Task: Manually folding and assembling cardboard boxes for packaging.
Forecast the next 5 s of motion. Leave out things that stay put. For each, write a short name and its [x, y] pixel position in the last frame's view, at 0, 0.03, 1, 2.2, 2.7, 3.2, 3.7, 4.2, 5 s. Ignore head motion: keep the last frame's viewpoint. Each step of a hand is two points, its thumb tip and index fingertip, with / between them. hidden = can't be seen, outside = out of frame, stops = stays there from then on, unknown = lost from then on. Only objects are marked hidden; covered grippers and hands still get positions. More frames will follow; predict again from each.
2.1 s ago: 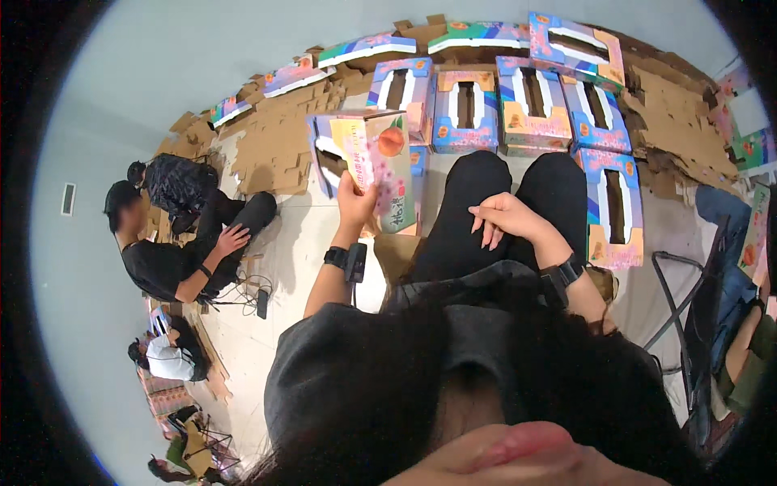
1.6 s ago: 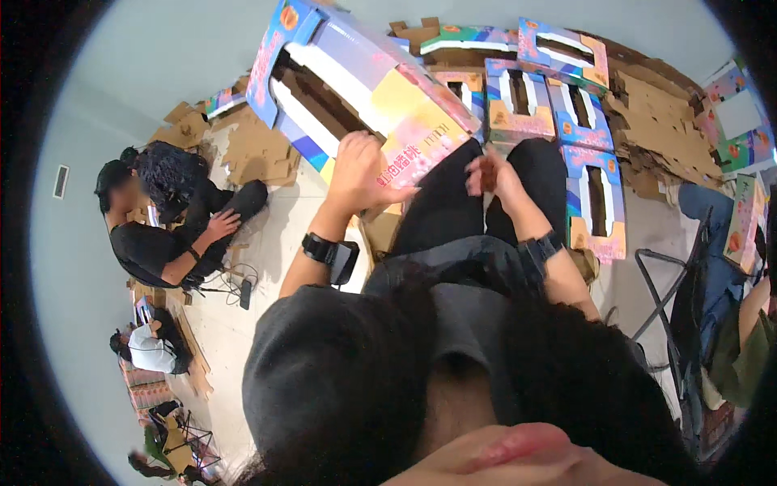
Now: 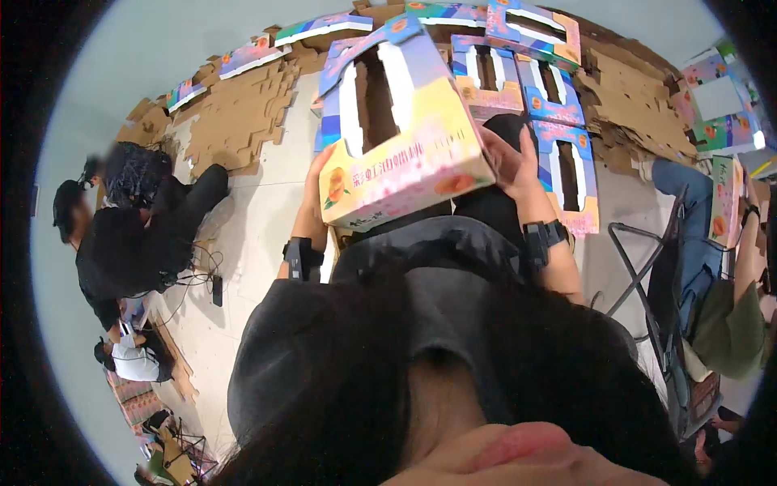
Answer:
colorful peach-print cardboard box: [398, 122] [399, 122] [578, 99] [585, 190] [580, 194] [575, 189] [576, 183] [576, 173] [575, 164]
left hand: [331, 144]/[352, 147] [332, 145]/[352, 147] [479, 163]/[446, 93] [467, 150]/[458, 105] [465, 150]/[458, 108] [467, 154]/[464, 110] [466, 149]/[461, 110] [468, 146]/[460, 108] [464, 146]/[469, 124]
right hand: [515, 122]/[468, 125] [521, 127]/[470, 128] [638, 166]/[623, 150] [605, 242]/[591, 232] [595, 238]/[580, 239] [592, 226]/[578, 231] [589, 226]/[578, 237] [590, 216]/[604, 209] [445, 142]/[427, 127]

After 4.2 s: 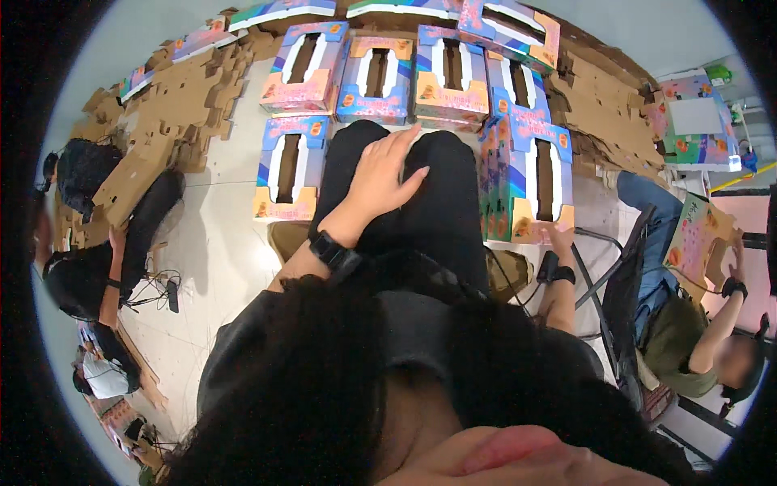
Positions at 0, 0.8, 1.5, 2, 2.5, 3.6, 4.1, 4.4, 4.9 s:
left hand: [427, 168]/[422, 125] [423, 169]/[430, 145] [430, 177]/[427, 166] [426, 176]/[426, 168] [423, 167]/[411, 184] [410, 160]/[409, 185] [412, 157]/[411, 164] [410, 155]/[409, 168] [408, 152]/[405, 168]
right hand: [548, 225]/[564, 218] [401, 172]/[382, 154] [433, 109]/[484, 72] [427, 119]/[440, 92] [432, 119]/[438, 100] [431, 120]/[425, 147] [429, 120]/[429, 149] stops

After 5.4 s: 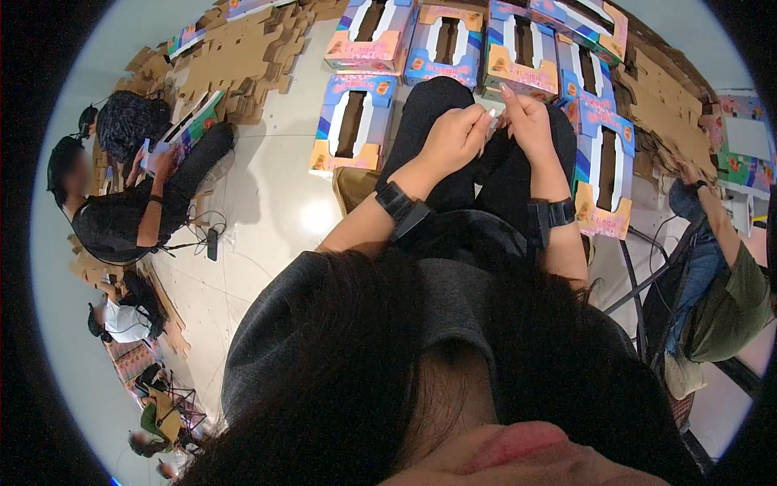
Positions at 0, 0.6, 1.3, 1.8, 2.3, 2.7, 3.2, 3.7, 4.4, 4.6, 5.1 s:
colorful peach-print cardboard box: [370, 30] [370, 30] [370, 30] [370, 30] [370, 30] [370, 30] [377, 20] [380, 21] [394, 5] outside [557, 25]
left hand: [488, 116]/[480, 131] [322, 104]/[333, 106] [365, 173]/[358, 164] [381, 178]/[361, 155] [382, 164]/[365, 141] [402, 105]/[405, 72] [394, 62]/[378, 40] [395, 62]/[370, 41] [385, 55]/[357, 38] [397, 62]/[366, 34] [482, 152]/[465, 110]
right hand: [502, 90]/[501, 117] [544, 103]/[535, 118] [527, 101]/[534, 115] [504, 102]/[514, 107] [499, 105]/[504, 106] [500, 125]/[501, 124] [519, 137]/[520, 138] [525, 129]/[525, 132] [570, 110]/[565, 113] [586, 118]/[578, 118] [608, 130]/[592, 80]

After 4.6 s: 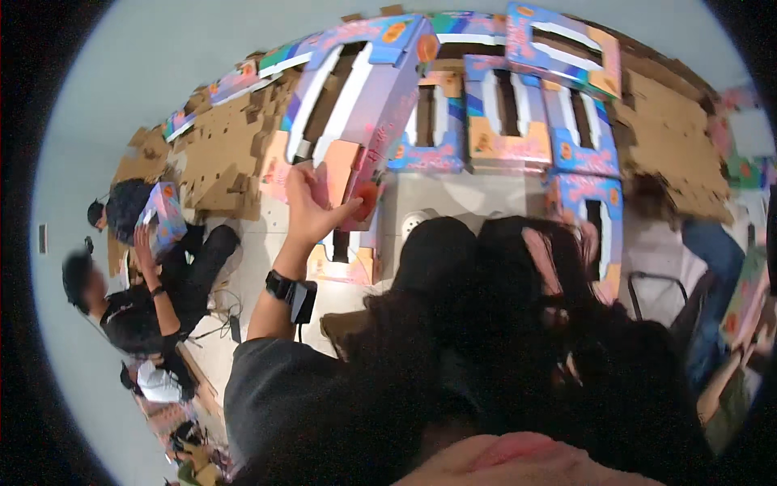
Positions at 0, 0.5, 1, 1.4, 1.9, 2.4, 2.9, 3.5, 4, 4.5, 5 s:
colorful peach-print cardboard box: [350, 115] [435, 413] [518, 350] [518, 339] [544, 318] [527, 376] [468, 334] [466, 302] outside outside [277, 294]
left hand: [354, 201]/[316, 174] [429, 348]/[391, 352] [434, 344]/[365, 359] [371, 329]/[292, 257] [384, 306]/[336, 233] [388, 331]/[365, 285] [400, 342]/[392, 293] [401, 333]/[386, 271] [318, 448]/[292, 384] [353, 442]/[333, 402] [202, 342]/[191, 297]
right hand: [572, 224]/[563, 226] [566, 324]/[564, 236] [512, 316]/[558, 266] [498, 344]/[519, 294] [489, 338]/[504, 298] [520, 379]/[544, 343] [520, 346]/[554, 284] [525, 334]/[562, 260] [557, 412]/[620, 356] [575, 412]/[635, 333] [555, 311]/[604, 232]

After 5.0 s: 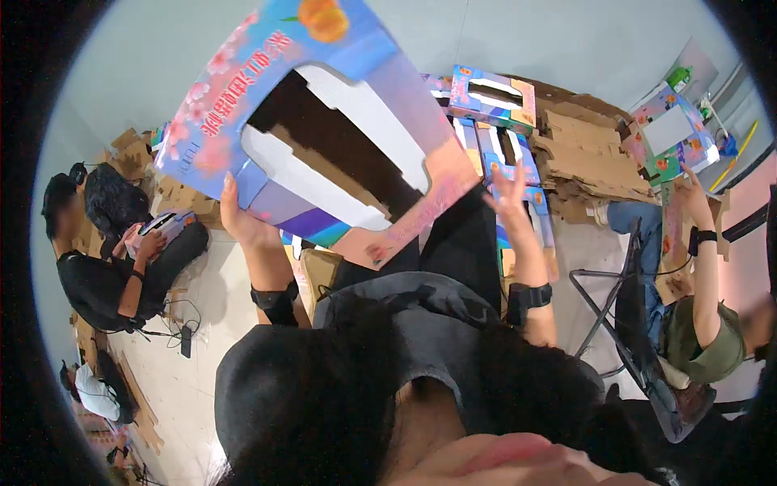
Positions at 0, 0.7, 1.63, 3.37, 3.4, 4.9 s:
colorful peach-print cardboard box: [328, 134] [422, 145] [421, 203] [424, 189] [423, 184] [546, 228]
left hand: [231, 178]/[236, 151] [184, 235]/[203, 190] [351, 262]/[342, 157] [332, 227]/[318, 140] [323, 219]/[306, 137] [327, 188]/[336, 194]
right hand: [498, 196]/[521, 160] [525, 209]/[547, 167] [511, 254]/[538, 169] [512, 268]/[502, 221] [511, 260]/[504, 213] [569, 263]/[547, 259]

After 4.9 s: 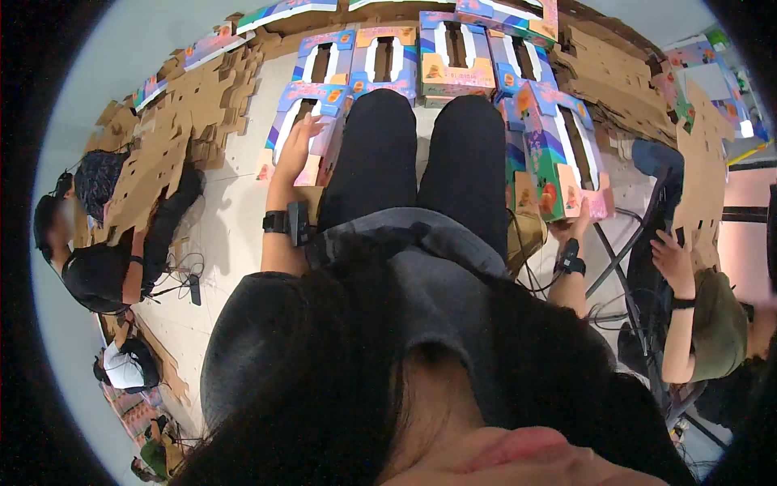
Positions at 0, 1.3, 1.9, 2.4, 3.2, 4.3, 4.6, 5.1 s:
colorful peach-print cardboard box: [565, 152] [549, 151] [555, 151] [552, 122] [552, 122] [552, 122] hidden hidden
left hand: [306, 116]/[319, 119] [275, 132]/[290, 135] [276, 177]/[278, 188] [310, 187]/[301, 184] [332, 183]/[299, 160] [335, 187]/[302, 166] [334, 189]/[303, 169] [339, 185]/[317, 160]
right hand: [588, 197]/[564, 187] [557, 198]/[542, 196] [560, 185]/[566, 199] [492, 137]/[530, 158] [490, 148]/[519, 177] stops

